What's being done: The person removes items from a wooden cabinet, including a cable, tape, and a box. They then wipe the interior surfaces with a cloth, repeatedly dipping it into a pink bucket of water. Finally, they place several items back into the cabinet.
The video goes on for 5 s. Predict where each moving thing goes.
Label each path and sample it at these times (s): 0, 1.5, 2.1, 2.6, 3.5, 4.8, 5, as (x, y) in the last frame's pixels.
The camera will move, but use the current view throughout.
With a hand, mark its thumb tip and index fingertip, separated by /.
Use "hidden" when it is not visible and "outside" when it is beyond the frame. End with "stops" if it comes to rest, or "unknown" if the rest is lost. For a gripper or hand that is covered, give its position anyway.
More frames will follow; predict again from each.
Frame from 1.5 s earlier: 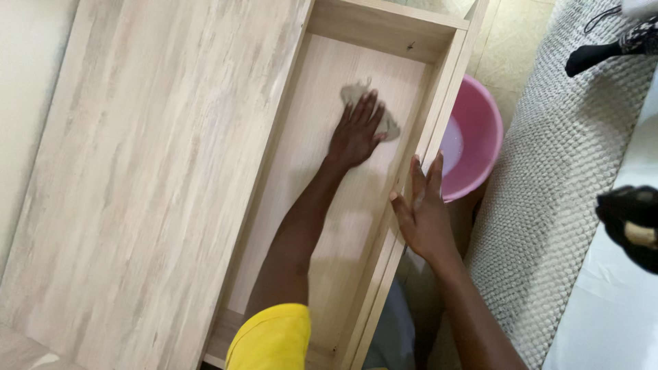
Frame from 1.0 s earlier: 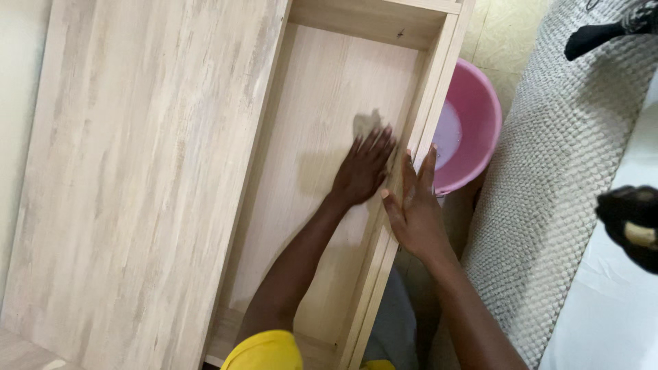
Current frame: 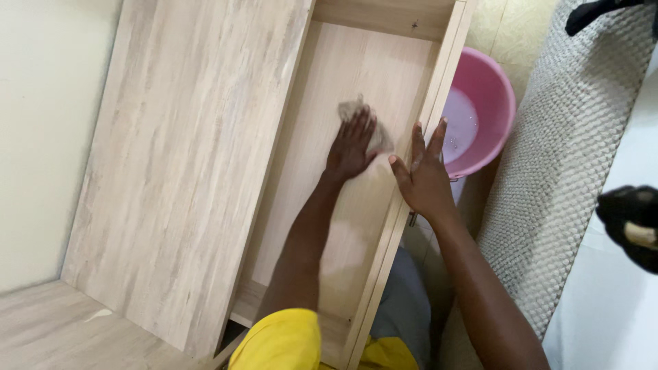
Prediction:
beige cleaning cloth: (364, 123) (312, 278) (312, 267) (355, 307) hidden (286, 205) hidden
left hand: (380, 151)/(373, 116) (331, 288)/(316, 277) (340, 256)/(339, 253) (354, 315)/(361, 297) (244, 260)/(236, 254) (295, 222)/(294, 218) (260, 245)/(245, 232)
right hand: (392, 161)/(420, 127) (387, 150)/(442, 114) (385, 157)/(444, 118) (380, 168)/(438, 119) (387, 166)/(447, 120) (387, 174)/(436, 124) (388, 174)/(431, 124)

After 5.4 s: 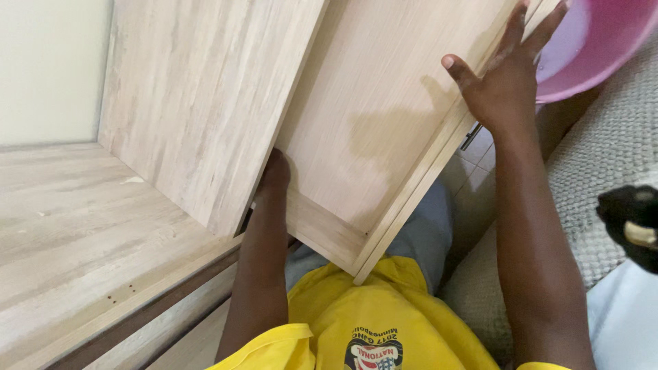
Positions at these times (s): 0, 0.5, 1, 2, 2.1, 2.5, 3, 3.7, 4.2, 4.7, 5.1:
beige cleaning cloth: hidden hidden hidden (335, 180) (340, 192) (430, 78) outside (625, 6) outside (521, 12) outside
wooden drawer with metal handle: (386, 108) (386, 108) (386, 108) (386, 108) (386, 108) (386, 108) (396, 109) (400, 88) (390, 81) (382, 85) (395, 60)
left hand: (275, 166)/(263, 160) (301, 170)/(293, 168) (277, 144)/(270, 139) (349, 189)/(346, 184) (351, 194)/(349, 186) (435, 107)/(424, 69) (549, 136)/(569, 76) (526, 114)/(527, 93) (501, 113)/(514, 85) (487, 127)/(489, 121) (444, 117)/(433, 79)
right hand: (450, 72)/(528, 8) (443, 61)/outside (445, 70)/(542, 2) (441, 73)/(529, 7) (437, 74)/(525, 10) (436, 86)/(455, 58) (625, 9)/outside (636, 25)/outside outside (520, 44)/(507, 31) outside

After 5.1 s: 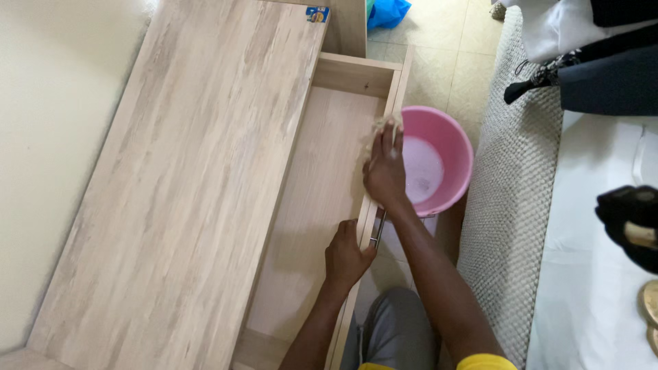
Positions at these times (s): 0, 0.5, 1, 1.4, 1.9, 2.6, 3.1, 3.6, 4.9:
beige cleaning cloth: (385, 129) (384, 59) (383, 69) (355, 202) (374, 196) (365, 232) (358, 260) (377, 179) (304, 254)
wooden drawer with metal handle: (327, 211) (327, 194) (324, 208) (336, 246) (336, 246) (336, 246) (336, 246) (336, 246) (310, 219)
left hand: (373, 245)/(357, 220) (368, 247)/(357, 225) (376, 201)/(364, 186) (361, 149)/(370, 160) (365, 176)/(357, 172) (353, 216)/(349, 202) (364, 223)/(359, 221) (363, 207)/(357, 194) (295, 207)/(293, 196)
right hand: (371, 162)/(383, 131) (360, 67)/(366, 45) (381, 68)/(377, 66) (351, 242)/(346, 222) (366, 217)/(359, 201) outside (361, 280)/(363, 251) (372, 195)/(391, 171) (298, 272)/(317, 244)

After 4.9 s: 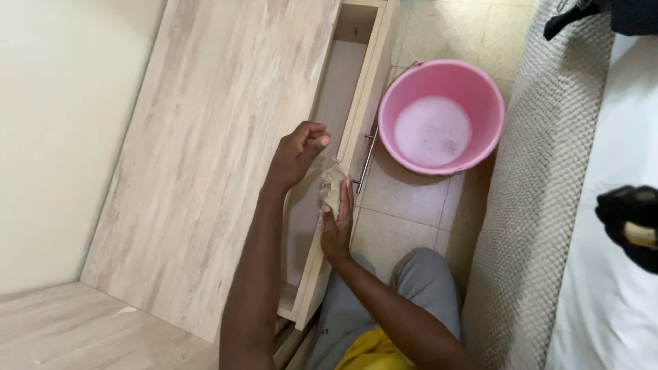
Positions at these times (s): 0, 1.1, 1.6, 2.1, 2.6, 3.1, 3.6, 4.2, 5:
beige cleaning cloth: (332, 189) (345, 195) (321, 207) (323, 108) (333, 82) (346, 39) (357, 49) (313, 150) (328, 205)
wooden drawer with metal handle: (337, 159) (334, 152) (335, 156) (326, 134) stops
left hand: (326, 136)/(323, 128) (308, 137)/(300, 119) (301, 137)/(294, 122) (325, 90)/(326, 79) (339, 15)/(339, 5) (350, 16)/outside (344, 14)/(338, 5) (340, 30)/(340, 9) (360, 39)/(357, 6)
right hand: (326, 205)/(344, 181) (347, 208)/(362, 188) (303, 219)/(326, 199) (321, 136)/(325, 115) (330, 88)/(334, 78) (340, 49)/(345, 47) (358, 42)/(356, 47) (292, 166)/(308, 158) (327, 207)/(333, 204)

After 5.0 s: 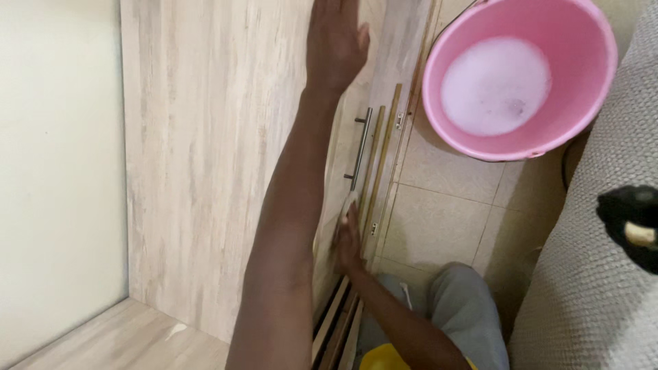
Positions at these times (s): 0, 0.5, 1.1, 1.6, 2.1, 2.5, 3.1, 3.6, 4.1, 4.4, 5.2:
beige cleaning cloth: (347, 210) (344, 194) (287, 236) (291, 227) (329, 202) (319, 209) (409, 230) (466, 185) (467, 115) outside outside
pink plastic bucket: (518, 74) (518, 74) (518, 74) (518, 74) (518, 74) (518, 74) (518, 74) (518, 74) (518, 74) (518, 74) (500, 64)
left hand: (369, 26)/outside (333, 164)/(336, 155) (345, 161)/(345, 156) (347, 160)/(346, 154) (347, 165)/(355, 133) (345, 165)/(355, 127) (344, 164)/(357, 127) (355, 136)/(356, 110) (352, 120)/(358, 104) (351, 117)/(357, 103) (354, 112)/(360, 98)
right hand: (346, 218)/(353, 202) (376, 173)/(370, 153) (335, 192)/(337, 166) (334, 182)/(336, 170) (371, 148)/(372, 129) (373, 158)/(376, 119) (449, 163)/(440, 159) (496, 147)/(494, 129) (492, 109)/(496, 103) (510, 157)/(518, 154) (488, 132)/(489, 131)

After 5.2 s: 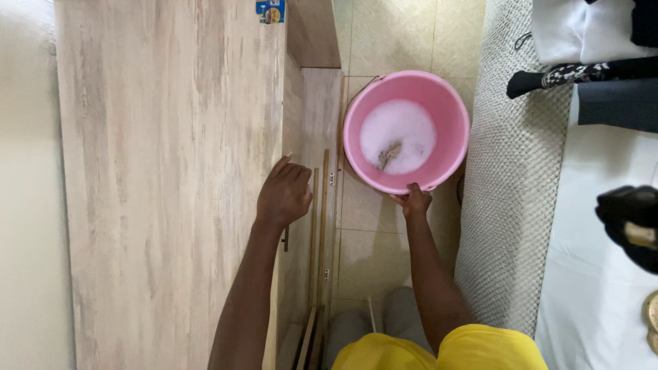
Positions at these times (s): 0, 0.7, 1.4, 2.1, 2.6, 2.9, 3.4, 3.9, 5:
second wooden drawer: hidden hidden hidden (301, 223) (298, 225) (298, 226) (290, 239) (285, 245) hidden
pink plastic bucket: (406, 133) (411, 59) (415, 53) stops
left hand: (305, 185)/(308, 174) (304, 182)/(309, 172) (301, 179)/(310, 171) (306, 179)/(309, 171) (301, 179)/(305, 173) (296, 178)/(302, 174) (299, 178)/(303, 173) (294, 178)/(300, 171) (293, 183)/(300, 175)
right hand: (410, 182)/(411, 180) (413, 111)/(413, 109) (389, 100)/(384, 99) (301, 199)/(296, 202) (310, 203)/(308, 215) (310, 212)/(309, 216) (316, 232)/(315, 235) outside/(290, 344) (309, 285)/(319, 265)

